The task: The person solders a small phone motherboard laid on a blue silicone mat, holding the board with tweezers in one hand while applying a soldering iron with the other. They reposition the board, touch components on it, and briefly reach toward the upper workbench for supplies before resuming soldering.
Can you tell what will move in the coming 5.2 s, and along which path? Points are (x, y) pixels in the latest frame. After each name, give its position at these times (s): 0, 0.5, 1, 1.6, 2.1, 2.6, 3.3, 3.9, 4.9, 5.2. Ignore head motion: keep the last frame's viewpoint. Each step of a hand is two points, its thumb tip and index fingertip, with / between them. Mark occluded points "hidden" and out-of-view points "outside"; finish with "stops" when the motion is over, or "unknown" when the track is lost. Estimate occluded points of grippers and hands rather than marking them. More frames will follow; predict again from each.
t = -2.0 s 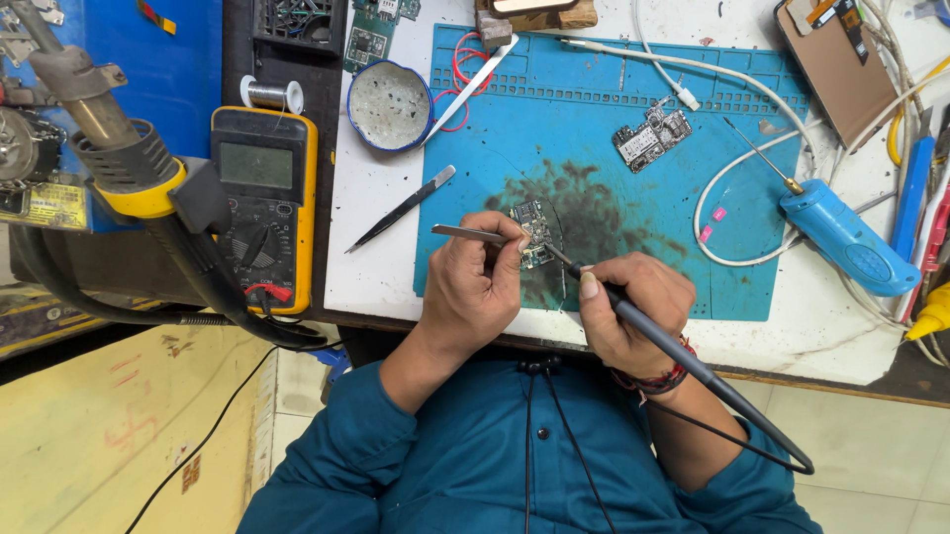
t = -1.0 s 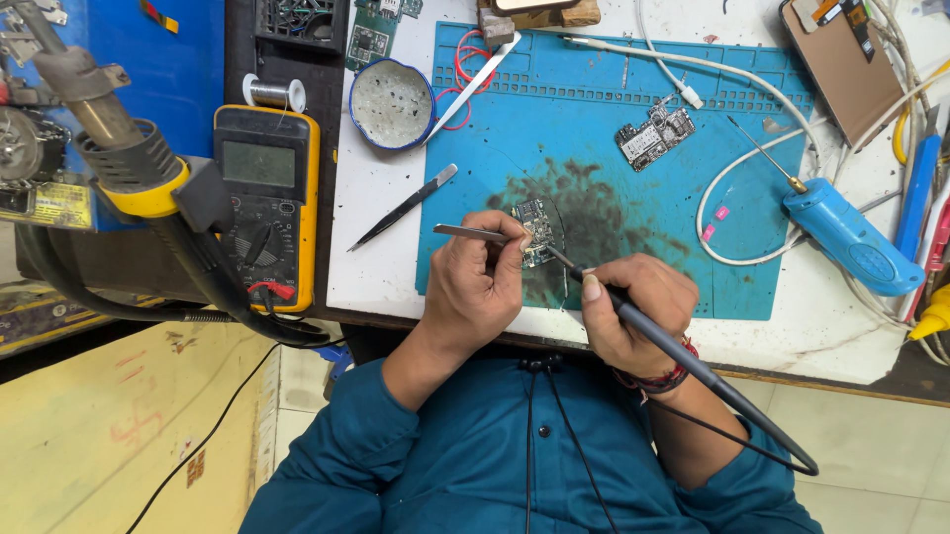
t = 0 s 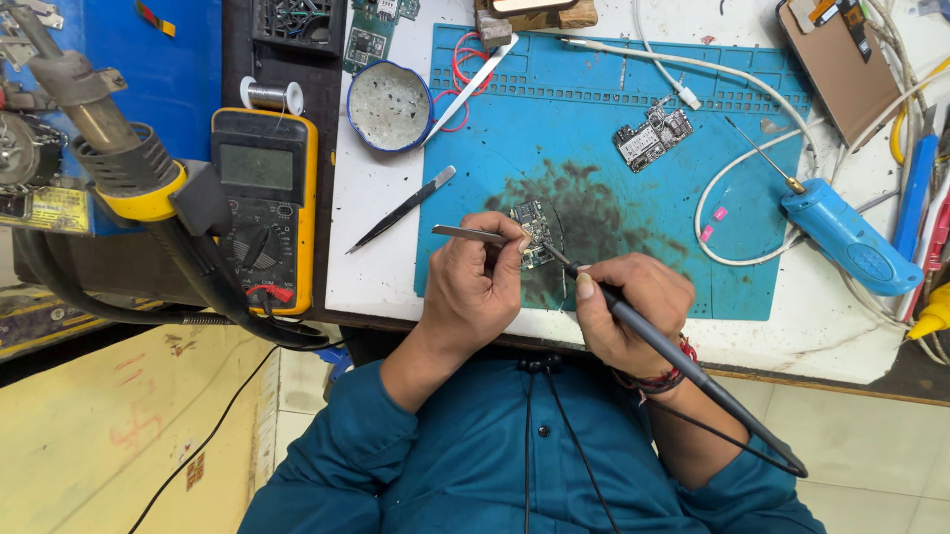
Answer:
right hand: (586, 273)/(594, 276) (587, 272)/(596, 277) (585, 275)/(593, 278) (586, 276)/(595, 279) (587, 274)/(593, 277) (588, 272)/(595, 277) (587, 273)/(596, 278) (587, 270)/(596, 277) (592, 272)/(600, 276) (590, 264)/(615, 251)

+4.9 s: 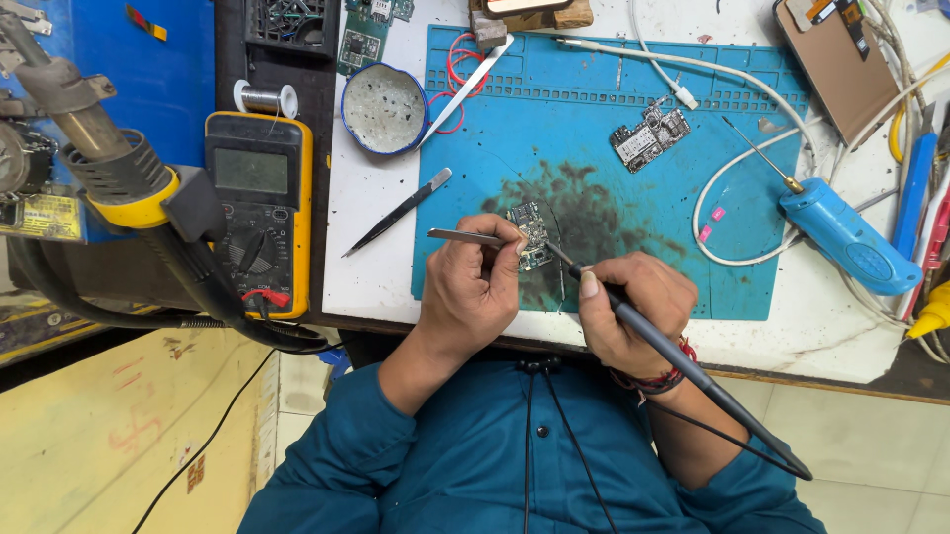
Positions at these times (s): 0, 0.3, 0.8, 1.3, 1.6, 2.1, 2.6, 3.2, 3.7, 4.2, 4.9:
right hand: (590, 272)/(598, 277) (587, 265)/(613, 252) (589, 273)/(598, 282) stops

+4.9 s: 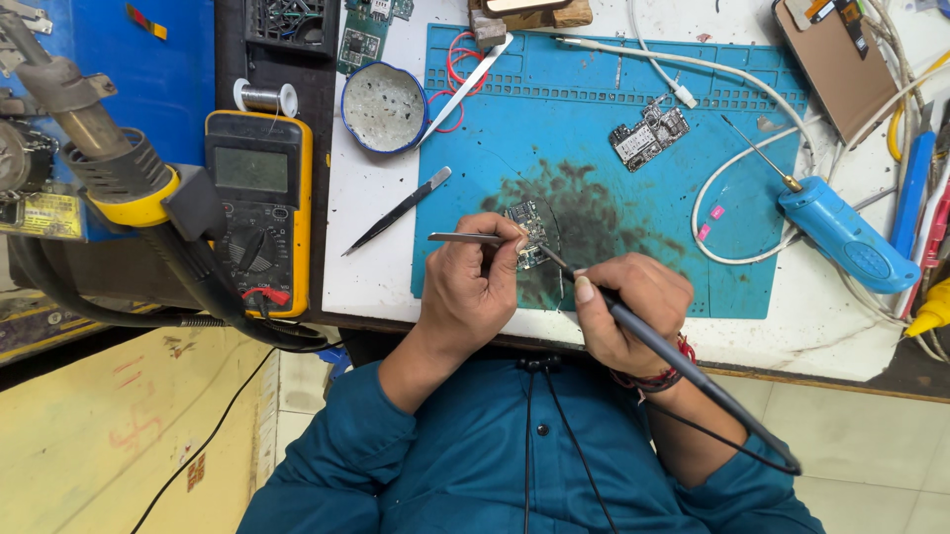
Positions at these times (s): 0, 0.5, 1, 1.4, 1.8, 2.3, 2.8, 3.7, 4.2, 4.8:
grey soldering iron: (631, 320) (655, 313) (639, 315) (638, 317) (632, 317) (631, 318) (630, 319) (627, 321) (579, 287) (583, 287)
right hand: (585, 276)/(592, 277) (592, 273)/(601, 268) (584, 270)/(596, 277) (581, 273)/(591, 276) (579, 272)/(589, 277) (577, 273)/(584, 276) (576, 273)/(585, 278) (574, 273)/(584, 277) (542, 267)/(559, 228) (552, 254)/(564, 220)

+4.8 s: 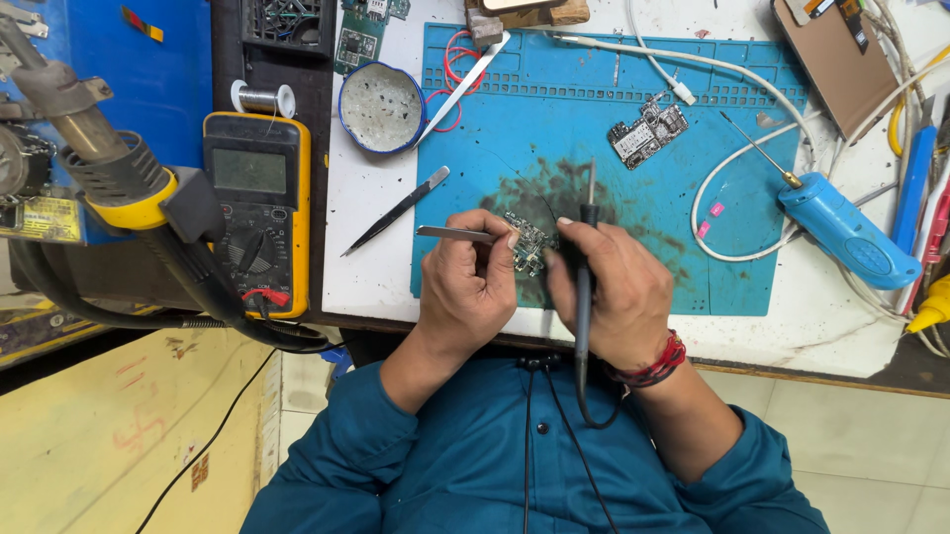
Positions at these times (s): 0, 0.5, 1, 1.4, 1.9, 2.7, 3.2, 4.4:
grey soldering iron: (583, 285) (617, 284) (633, 317) stops
right hand: (552, 252)/(563, 219) (580, 253)/(611, 226) (582, 279)/(588, 275) stops

